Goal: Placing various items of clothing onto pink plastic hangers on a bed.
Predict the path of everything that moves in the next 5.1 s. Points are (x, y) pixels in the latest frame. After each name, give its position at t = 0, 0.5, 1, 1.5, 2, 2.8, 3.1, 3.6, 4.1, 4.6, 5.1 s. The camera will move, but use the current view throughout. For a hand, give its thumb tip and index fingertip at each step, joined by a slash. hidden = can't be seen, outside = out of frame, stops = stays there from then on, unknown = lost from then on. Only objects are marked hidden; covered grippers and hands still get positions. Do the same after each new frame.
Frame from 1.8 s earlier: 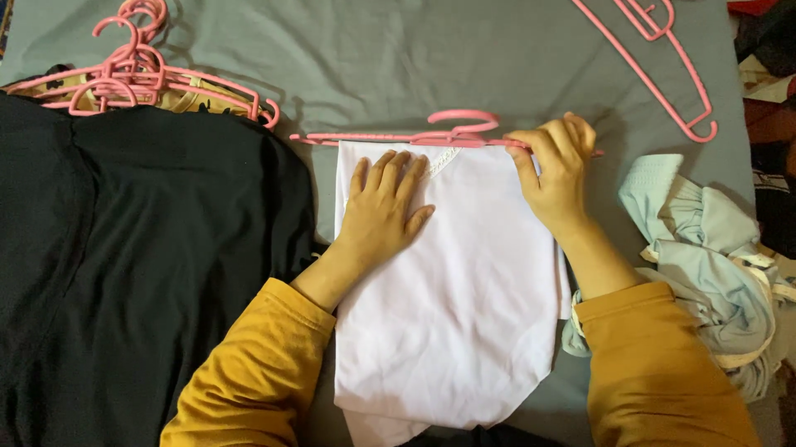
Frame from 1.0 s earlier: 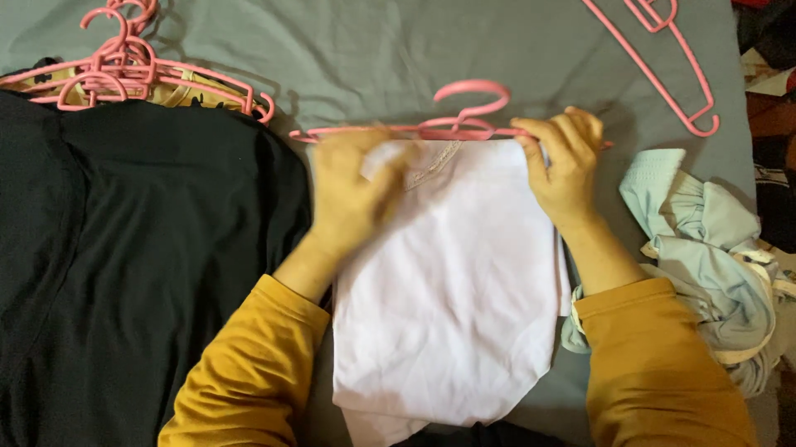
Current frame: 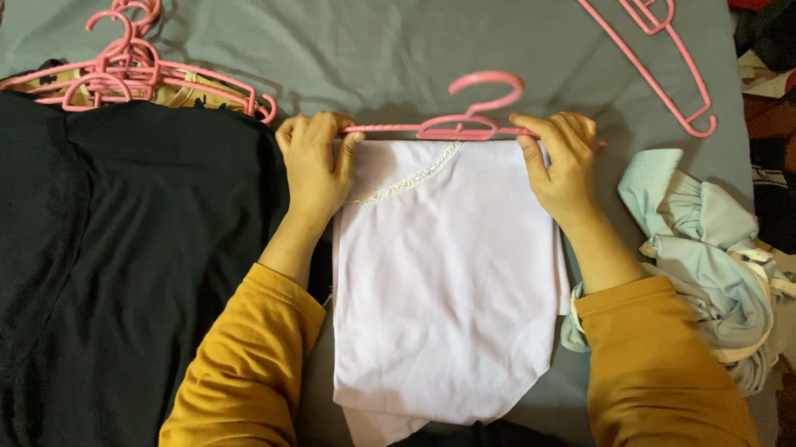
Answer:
left hand: (363, 132)/(351, 131) (365, 133)/(353, 131) (365, 133)/(353, 131) (364, 133)/(353, 130) (364, 133)/(354, 130) (359, 128)/(351, 130) (360, 128)/(352, 129) (358, 128)/(350, 129) (359, 128)/(353, 131) (356, 130)/(353, 129) (373, 133)/(369, 133)
right hand: (516, 136)/(516, 122) (510, 144)/(512, 119) (513, 144)/(513, 120) (513, 144)/(512, 119) (512, 143)/(512, 119) (509, 156)/(513, 136) (436, 233)/(426, 176) (447, 214)/(436, 179) (494, 154)/(504, 118) (518, 137)/(515, 132) (509, 137)/(515, 138)

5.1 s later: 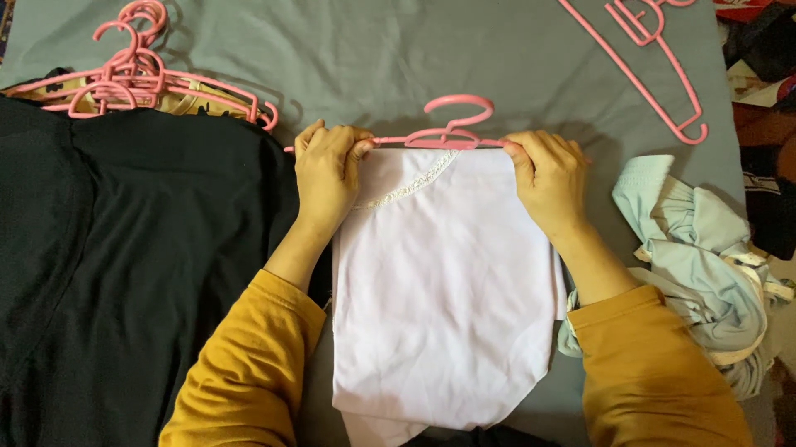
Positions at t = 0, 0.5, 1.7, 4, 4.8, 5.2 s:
pink plastic hanger: (442, 140) (443, 134) (444, 97) (55, 144) (106, 144) (106, 144)
pale lilac garment: (443, 287) (444, 286) (440, 284) outside (47, 334) (77, 342)
left hand: (373, 139)/(368, 139) (373, 138)/(371, 134) (302, 113)/(308, 106) outside (233, 197)/(178, 153) (211, 188)/(162, 153)
right hand: (506, 144)/(511, 144) (506, 139)/(514, 139) (585, 108)/(581, 111) (256, 135)/(249, 150) (444, 131)/(442, 107) (648, 243)/(682, 188)

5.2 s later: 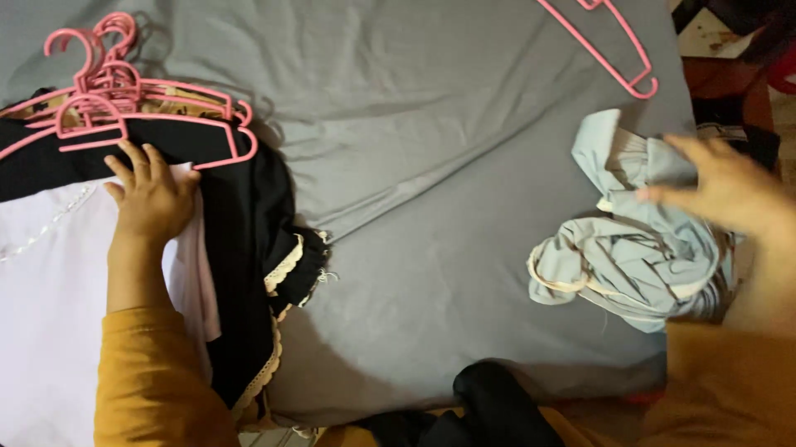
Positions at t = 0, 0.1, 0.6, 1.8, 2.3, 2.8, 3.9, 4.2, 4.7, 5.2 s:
light blue-gray garment with cream trim: (634, 242) (634, 242) (494, 228) (445, 169) (474, 169) (369, 230) (417, 171) (414, 171) (404, 175) (405, 178)
pink plastic hanger: (597, 27) (597, 27) (597, 27) (597, 27) (597, 27) (597, 27) (597, 27) (597, 27) (560, 19) (520, 44)
left hand: (201, 175)/(147, 143) (201, 166)/(143, 136) (421, 220)/(410, 112) (330, 162)/(302, 119) (330, 201)/(344, 186) (322, 195)/(302, 147) (357, 130)/(365, 121) (352, 131)/(360, 125) (348, 119)/(354, 112) (322, 115)/(310, 102)
right hand: (639, 191)/(671, 133) (644, 219)/(686, 161) (522, 224)/(520, 161) (554, 133)/(574, 97) (578, 190)/(578, 142) (769, 52)/outside (578, 52)/(588, 30) (628, 77)/(653, 51) (605, 80)/(618, 69) (637, 49)/(635, 19)

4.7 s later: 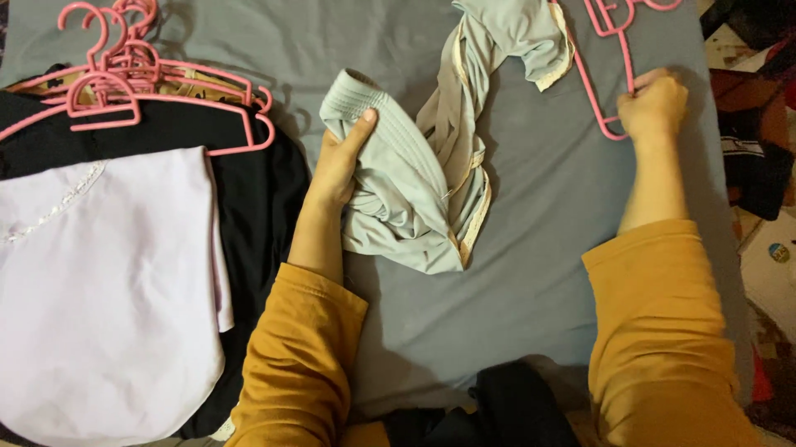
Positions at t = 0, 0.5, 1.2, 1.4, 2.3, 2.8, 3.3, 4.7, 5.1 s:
light blue-gray garment with cream trim: (423, 174) (430, 177) (417, 178) (419, 179) (422, 182) (390, 173) (426, 191) (405, 251) (411, 160)
pink plastic hanger: (602, 25) (654, 44) (579, 101) (639, 69) (579, 83) (511, 108) (500, 116) (67, 226) (196, 68)
left hand: (370, 113)/(376, 107) (349, 107)/(337, 94) (318, 105)/(306, 58) (327, 106)/(321, 74) (364, 121)/(367, 109) (217, 89)/(184, 78) (360, 118)/(363, 82) outside (118, 122)/(107, 98)
right hand: (629, 91)/(643, 81) (675, 61)/(675, 30) (622, 95)/(620, 119) (651, 84)/(642, 82) (570, 127)/(574, 106) (501, 151)/(493, 135) (509, 162)/(498, 149) (580, 173)/(558, 137) (602, 167)/(631, 80)

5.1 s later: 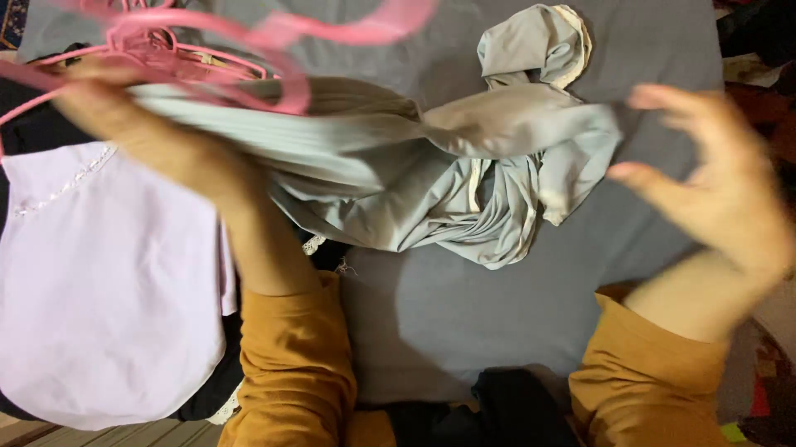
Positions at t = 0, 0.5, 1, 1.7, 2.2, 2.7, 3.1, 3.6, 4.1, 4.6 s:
light blue-gray garment with cream trim: (417, 161) (464, 190) (410, 190) (428, 167) (437, 178) (466, 205) (447, 163) (420, 133) (409, 197) (402, 201)
pink plastic hanger: (205, 62) (502, 138) (489, 152) (527, 120) (512, 145) (479, 164) (341, 109) (210, 87) (136, 73) (134, 60)
left hand: (125, 113)/(115, 89) (408, 106)/(391, 86) (119, 160)/(53, 85) (258, 69)/(242, 46) (350, 104)/(328, 69) (450, 188)/(447, 111) (284, 100)/(299, 81) (149, 66)/(156, 71) (107, 72)/(102, 54) (117, 67)/(102, 41)
right hand: (609, 174)/(641, 88) (523, 160)/(499, 133) (534, 144)/(516, 128) (574, 106)/(563, 98) (546, 133)/(538, 116) (505, 152)/(506, 138) (580, 131)/(587, 109) (616, 155)/(640, 80) (570, 240)/(549, 195) outside/(596, 381)

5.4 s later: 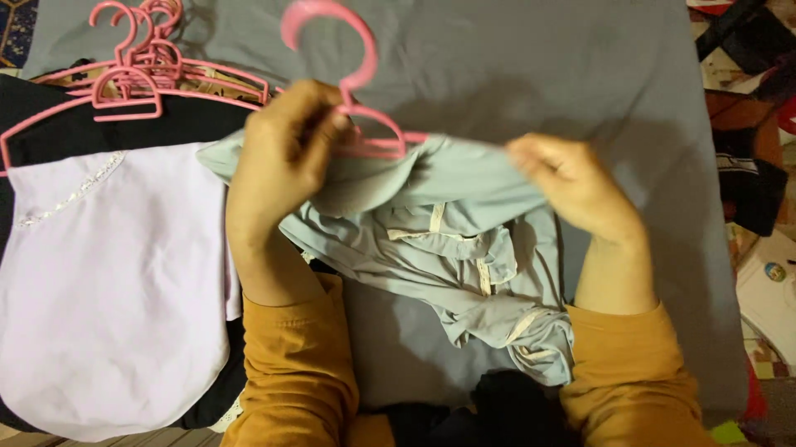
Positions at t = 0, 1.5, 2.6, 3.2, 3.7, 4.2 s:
light blue-gray garment with cream trim: (435, 230) (434, 225) (449, 206) (449, 187) (426, 212) (369, 223)
pink plastic hanger: (363, 134) (345, 138) (308, 119) (491, 77) (533, 46) (581, 51)
left hand: (342, 116)/(342, 108) (340, 109)/(323, 124) (279, 101)/(268, 108) (495, 327)/(525, 316) outside/(278, 422) outside
right hand: (513, 162)/(500, 153) (537, 172)/(551, 123) (664, 141)/(721, 98) (603, 144)/(602, 121) (627, 105)/(627, 96) (627, 87)/(629, 75)

